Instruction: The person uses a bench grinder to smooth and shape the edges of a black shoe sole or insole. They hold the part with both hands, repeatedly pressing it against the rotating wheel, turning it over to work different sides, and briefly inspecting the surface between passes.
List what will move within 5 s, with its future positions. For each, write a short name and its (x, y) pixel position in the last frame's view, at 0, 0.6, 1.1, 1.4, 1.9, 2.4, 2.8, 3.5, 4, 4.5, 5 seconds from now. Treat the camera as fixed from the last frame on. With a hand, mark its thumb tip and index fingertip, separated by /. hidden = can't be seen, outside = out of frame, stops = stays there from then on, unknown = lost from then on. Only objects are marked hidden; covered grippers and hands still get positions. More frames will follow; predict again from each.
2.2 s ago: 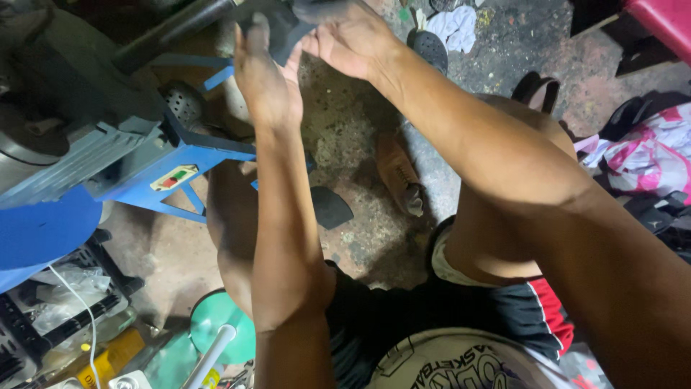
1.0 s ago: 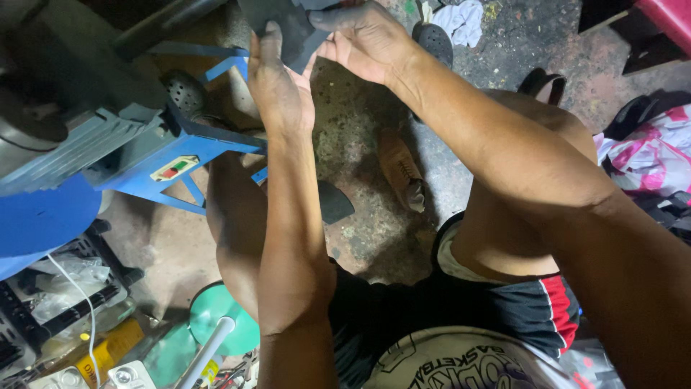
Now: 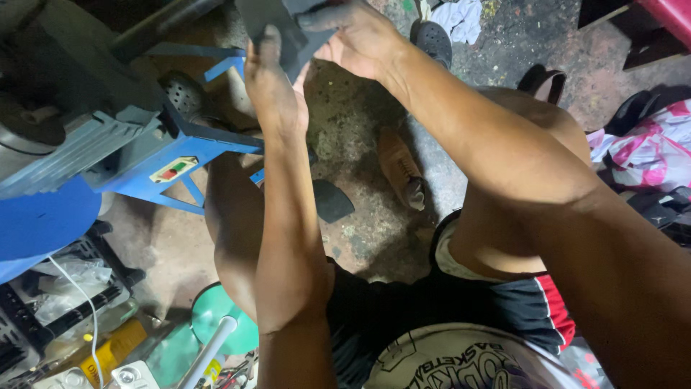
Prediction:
dark gray rubber sole piece: (284, 24) (286, 23) (281, 19) (293, 30) (288, 26) (307, 40) (304, 45) (302, 18) (300, 32) (275, 37) (270, 24)
left hand: (270, 38)/(270, 21) (269, 28)/(268, 8) (263, 28)/(263, 11) (281, 46)/(277, 28) (272, 46)/(272, 30) (293, 65)/(290, 45) (291, 65)/(290, 47) (283, 32)/(274, 2) (281, 42)/(273, 12) (280, 56)/(273, 44) (254, 37)/(255, 24)
right hand: (306, 22)/(293, 12) (315, 18)/(303, 4) (298, 7)/outside (315, 28)/(304, 9) (301, 20)/(291, 5) (322, 42)/outside (314, 26)/(303, 20) (317, 17)/(302, 4) (314, 27)/(296, 16) (298, 19)/(289, 1) (296, 8)/(285, 1)

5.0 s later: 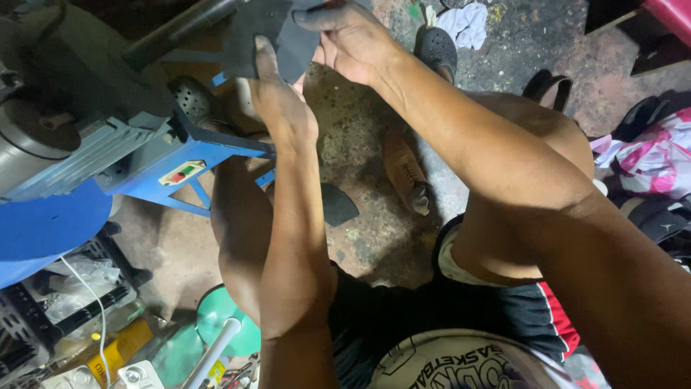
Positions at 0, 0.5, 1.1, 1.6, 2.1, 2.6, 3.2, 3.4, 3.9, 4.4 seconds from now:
dark gray rubber sole piece: (274, 35) (280, 45) (288, 44) (268, 28) (272, 31) (266, 21) (275, 29) (268, 17) (283, 29) (280, 21)
left hand: (260, 47)/(260, 34) (263, 61)/(268, 46) (257, 69)/(270, 50) (262, 39)/(267, 31) (279, 49)/(281, 42) (263, 34)/(266, 30) (277, 46)/(274, 41) (265, 31)/(269, 27) (283, 41)/(283, 32) (273, 27)/(277, 14)
right hand: (300, 19)/(289, 12) (302, 32)/(288, 20) (324, 21)/(313, 14) (300, 24)/(289, 22) (318, 38)/(302, 27) (305, 19)/(300, 22) (314, 30)/(305, 18) (298, 16)/(293, 14) (316, 26)/(302, 7) (310, 21)/(299, 5)

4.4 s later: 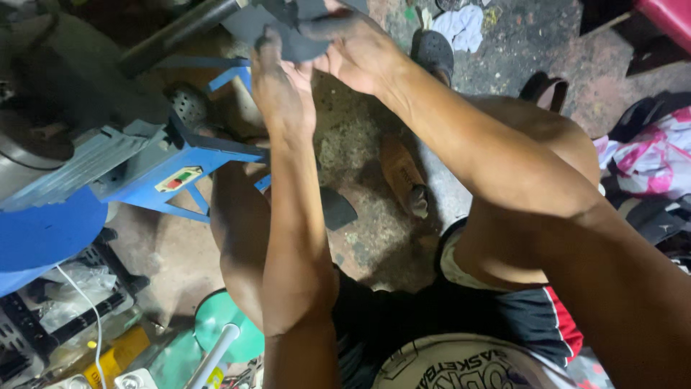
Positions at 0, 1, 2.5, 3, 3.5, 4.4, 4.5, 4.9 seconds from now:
dark gray rubber sole piece: (276, 26) (281, 33) (285, 43) (309, 59) (306, 55) (295, 29) (297, 34) (293, 35)
left hand: (269, 31)/(273, 19) (283, 55)/(278, 30) (279, 61)/(278, 39) (302, 80)/(301, 63) (298, 79)/(293, 60) (261, 48)/(280, 25) (264, 53)/(284, 30) (271, 46)/(281, 27)
right hand: (307, 26)/(296, 10) (308, 40)/(291, 6) (298, 31)/(284, 3) (318, 54)/(298, 10) (323, 60)/(300, 22) (318, 31)/(302, 15) (320, 36)/(305, 17) (305, 30)/(293, 19)

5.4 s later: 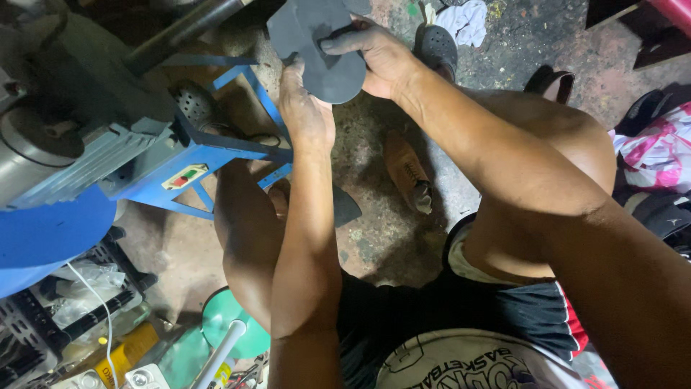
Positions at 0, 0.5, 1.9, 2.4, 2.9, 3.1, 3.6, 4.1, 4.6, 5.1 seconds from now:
dark gray rubber sole piece: (317, 45) (317, 37) hidden (310, 23) (317, 27) (330, 34) (329, 41) (303, 32) (292, 26) (309, 41)

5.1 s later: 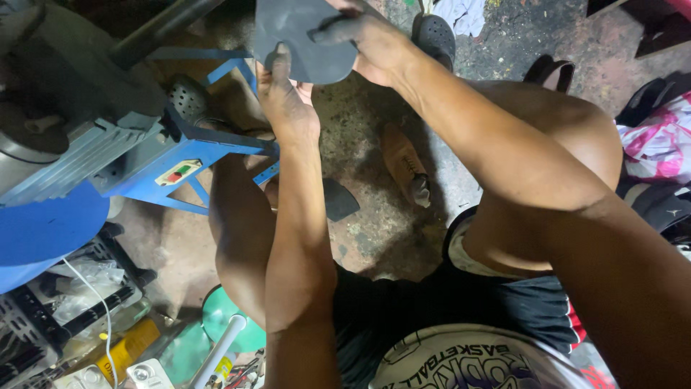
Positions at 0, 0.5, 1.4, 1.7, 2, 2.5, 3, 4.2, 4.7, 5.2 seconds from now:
dark gray rubber sole piece: (302, 37) (289, 24) (301, 33) (309, 37) (287, 16) outside (257, 8) (333, 60) (311, 59) (333, 54)
left hand: (281, 51)/(275, 42) (277, 50)/(267, 42) (257, 58)/(260, 42) (260, 52)/(274, 37) (266, 44)/(266, 31) (252, 15)/outside (254, 18)/outside (300, 39)/(299, 33) (253, 32)/(267, 40) (310, 60)/(299, 43)
right hand: (322, 38)/(306, 13) (334, 33)/(317, 8) (354, 25)/(344, 17) (342, 39)/(330, 32) (335, 21)/(325, 8) outside outside (323, 38)/(322, 29) (315, 34)/(325, 19) (331, 55)/(331, 45)

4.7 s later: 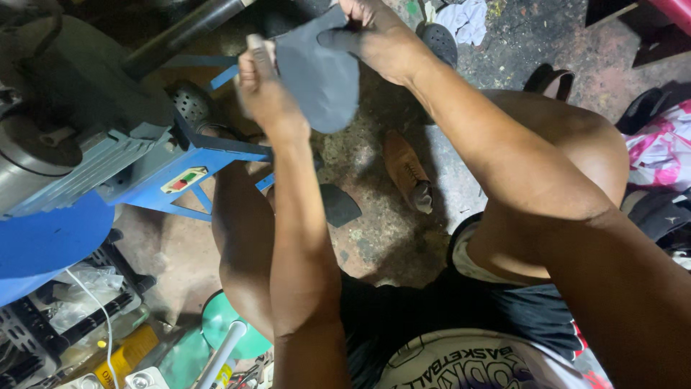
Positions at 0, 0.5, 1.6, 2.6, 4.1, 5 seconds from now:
dark gray rubber sole piece: (317, 69) (340, 66) (315, 68) (274, 41) (299, 46) (347, 93)
left hand: (262, 43)/(275, 50) (317, 71)/(307, 55) (258, 80)/(272, 77) (271, 76)/(273, 66) (299, 82)/(294, 77) (327, 72)/(318, 63)
right hand: (322, 46)/(331, 31) (338, 67)/(338, 58) (325, 58)/(317, 43) (295, 22)/(289, 12) (320, 37)/(305, 12) (344, 81)/(343, 65)

